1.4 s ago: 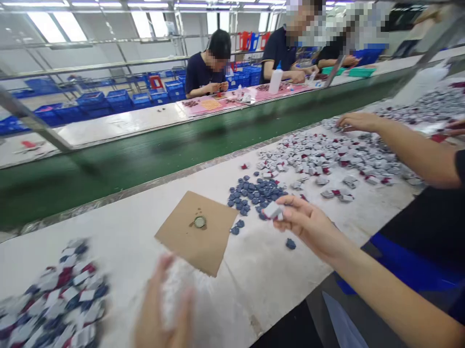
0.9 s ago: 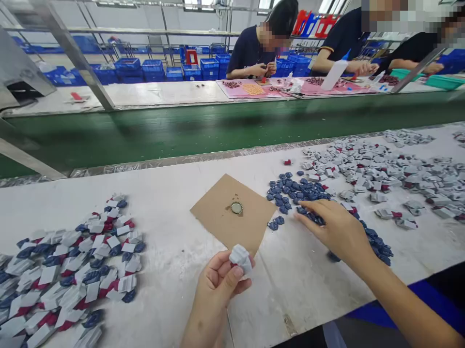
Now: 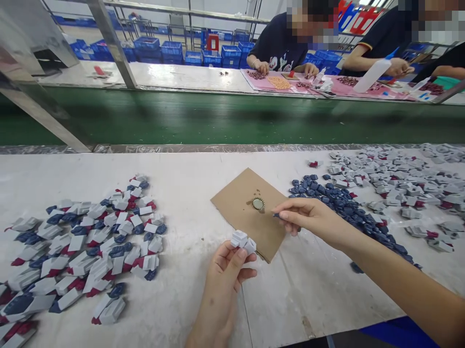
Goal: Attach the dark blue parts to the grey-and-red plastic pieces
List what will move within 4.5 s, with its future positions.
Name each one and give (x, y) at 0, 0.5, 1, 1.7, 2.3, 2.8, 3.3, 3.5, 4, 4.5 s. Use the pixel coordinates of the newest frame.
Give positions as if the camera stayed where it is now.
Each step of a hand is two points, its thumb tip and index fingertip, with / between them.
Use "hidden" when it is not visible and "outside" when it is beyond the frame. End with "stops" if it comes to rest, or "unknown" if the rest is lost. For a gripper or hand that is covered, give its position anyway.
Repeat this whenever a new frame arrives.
grey-and-red plastic piece: (243, 242) (244, 244) (240, 245) (241, 248) (244, 249) (212, 258) (176, 269) (160, 273) stops
dark blue plastic part: (277, 215) (270, 201) (262, 205) (251, 239) (251, 242) (214, 250) (170, 258) stops
grey-and-red plastic piece: hidden hidden hidden hidden hidden (391, 199) (404, 197) (357, 259) (253, 243) (235, 244)
left hand: (249, 245)/(246, 244) (252, 246)/(247, 243) (248, 247)/(240, 243) (250, 251)/(243, 248) (259, 255)/(250, 254) unknown
right hand: (277, 215)/(271, 215) (270, 204)/(261, 199) (267, 210)/(257, 206) (260, 239)/(245, 236) (264, 249)/(253, 247) (395, 197)/(394, 194) (405, 193)/(398, 199) (386, 258)/(376, 259) (317, 213)/(314, 210) (306, 225)/(301, 222)

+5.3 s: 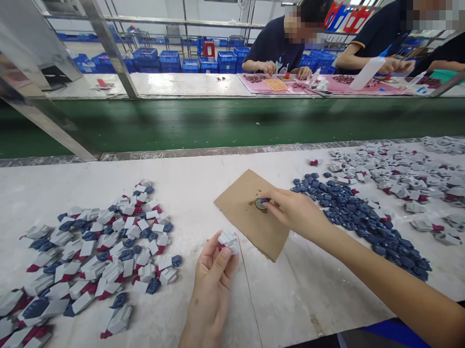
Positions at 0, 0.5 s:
dark blue plastic part: (264, 202) (260, 223)
right hand: (267, 203)/(262, 201) (264, 222)/(253, 213)

